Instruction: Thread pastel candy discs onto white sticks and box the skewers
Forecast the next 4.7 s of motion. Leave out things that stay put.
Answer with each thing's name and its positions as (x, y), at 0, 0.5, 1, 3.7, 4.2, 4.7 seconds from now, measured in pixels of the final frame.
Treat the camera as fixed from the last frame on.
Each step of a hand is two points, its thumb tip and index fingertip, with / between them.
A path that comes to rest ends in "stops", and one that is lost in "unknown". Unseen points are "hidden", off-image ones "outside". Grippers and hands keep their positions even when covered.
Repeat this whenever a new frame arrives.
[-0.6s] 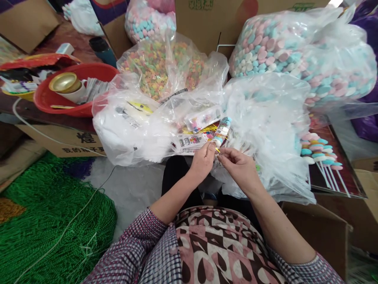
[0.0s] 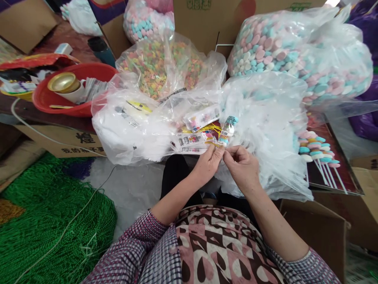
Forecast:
wrapped pastel candy skewer: (227, 132) (231, 134) (246, 147) (223, 148) (337, 210) hidden
gold twist tie: (217, 144) (225, 150) (230, 165) hidden hidden hidden
left hand: (224, 145)/(219, 157) (223, 144)/(222, 156) (232, 158)/(225, 172) unknown
right hand: (224, 151)/(224, 154) (227, 153)/(226, 155) (230, 161)/(224, 158) (228, 141)/(225, 145) (364, 199)/(348, 197) (329, 205)/(330, 192)

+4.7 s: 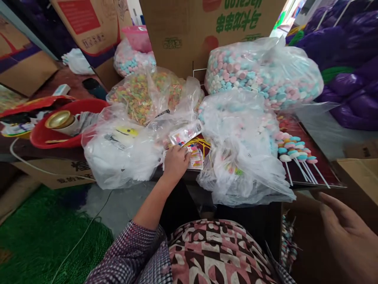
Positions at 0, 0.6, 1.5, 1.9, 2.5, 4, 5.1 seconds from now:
clear printed candy wrapper: hidden (188, 156) (193, 157) (207, 170) (218, 175) (227, 171) (218, 162)
left hand: (189, 152)/(188, 152) (184, 149)/(185, 153) (191, 153)/(191, 154) (206, 167)/(202, 152) (208, 166)/(200, 178) (212, 173)/(205, 184) (206, 163)/(203, 168)
right hand: (311, 203)/(310, 190) (268, 194)/(263, 186) (201, 160)/(196, 156) (217, 165)/(213, 161) (232, 167)/(231, 182) (241, 175)/(235, 175) (296, 164)/(292, 165)

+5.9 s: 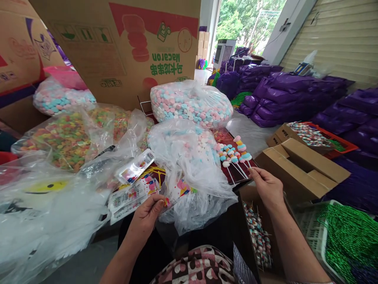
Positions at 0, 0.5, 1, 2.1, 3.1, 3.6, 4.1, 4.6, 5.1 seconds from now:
clear printed candy wrapper: (175, 193) (168, 189) (168, 191) (170, 194) (173, 203) (187, 191) (178, 195) (175, 196) (158, 212)
pastel candy skewer on white stick: (242, 150) (234, 151) (229, 149) hidden (231, 143) (211, 177) (190, 197) (184, 198) (198, 196)
left hand: (164, 200)/(166, 203) (160, 197)/(161, 196) (159, 199)/(160, 198) (162, 201)/(162, 202) (160, 209)/(162, 212) (189, 195)/(181, 169) (176, 199)/(178, 182) (171, 203)/(172, 183) (128, 207)/(151, 201)
right hand: (250, 169)/(247, 168) (252, 157)/(249, 158) (247, 151)/(248, 155) unknown

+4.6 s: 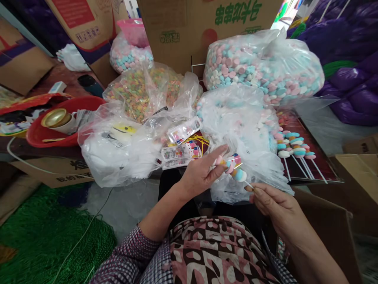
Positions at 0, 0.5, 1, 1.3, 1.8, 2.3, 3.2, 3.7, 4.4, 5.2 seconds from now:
clear printed candy wrapper: (228, 162) (208, 170) (224, 179) (227, 180) (227, 179) (226, 179) (214, 175) (219, 184) (224, 173) (224, 134)
pastel candy skewer on white stick: (232, 168) (247, 171) (263, 152) (234, 144) (240, 137) (224, 148) (247, 181) (240, 189) (233, 179) (238, 159)
left hand: (223, 166)/(226, 150) (186, 157)/(200, 159) (213, 174)/(211, 172) (217, 176)/(214, 174) (220, 178)/(214, 177) (219, 173)/(217, 176) (205, 166)/(205, 171) (218, 174)/(214, 176) (225, 154)/(222, 158) (244, 140)/(242, 134)
right hand: (255, 189)/(246, 187) (278, 191)/(269, 185) (281, 186)/(273, 181) (255, 171)/(249, 170) (249, 170)/(243, 169) (242, 176)/(234, 176) (277, 198)/(270, 192) (272, 199)/(267, 196) (260, 197)/(253, 201) (250, 186)/(242, 186)

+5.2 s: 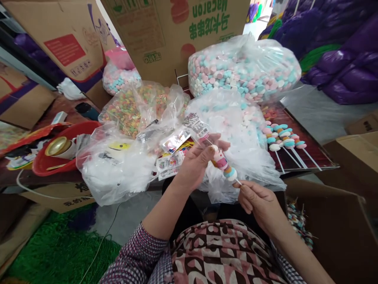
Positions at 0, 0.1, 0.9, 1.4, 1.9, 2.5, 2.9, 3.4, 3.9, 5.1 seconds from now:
clear printed candy wrapper: (206, 140) (208, 141) (196, 148) (194, 156) (207, 143) (209, 145) (212, 146) (207, 146) (219, 157) (219, 158)
pastel candy skewer on white stick: (221, 162) (220, 163) (205, 159) (197, 160) (209, 147) (213, 151) (214, 151) (210, 151) (218, 159) (219, 160)
left hand: (217, 145)/(219, 139) (218, 146)/(222, 142) (205, 146)/(211, 145) (194, 148)/(202, 140) (217, 164)/(215, 158) (216, 167)/(215, 167) (214, 167)/(217, 167) (221, 164)/(215, 152) (218, 167)/(216, 161) (220, 168)/(221, 161)
right hand: (239, 186)/(234, 187) (237, 184)/(230, 188) (224, 183)/(217, 181) (221, 187)/(216, 189) (228, 178)/(221, 175) (230, 182)/(224, 173) (230, 183)/(225, 172) (224, 185)/(219, 173) (222, 168)/(220, 162) (224, 172)/(223, 172)

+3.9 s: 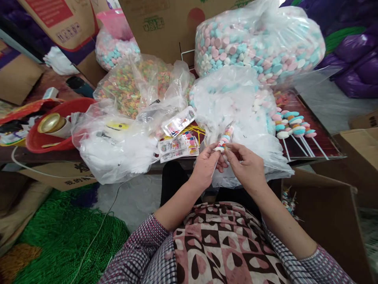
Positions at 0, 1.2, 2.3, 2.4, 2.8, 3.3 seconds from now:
clear printed candy wrapper: (225, 140) (224, 142) (231, 147) (235, 143) (241, 138) (223, 144)
pastel candy skewer on white stick: (224, 142) (224, 143) (231, 148) (234, 144) (239, 139) (223, 145)
left hand: (223, 149)/(221, 144) (225, 151)/(226, 145) (226, 154)/(224, 145) (227, 156)/(223, 145) (229, 150)/(223, 150) (219, 147)/(215, 152)
right hand: (228, 150)/(225, 145) (228, 156)/(227, 156) (231, 158)/(229, 160) (234, 160)/(231, 162) (230, 159)/(229, 159) (214, 163)/(215, 171)

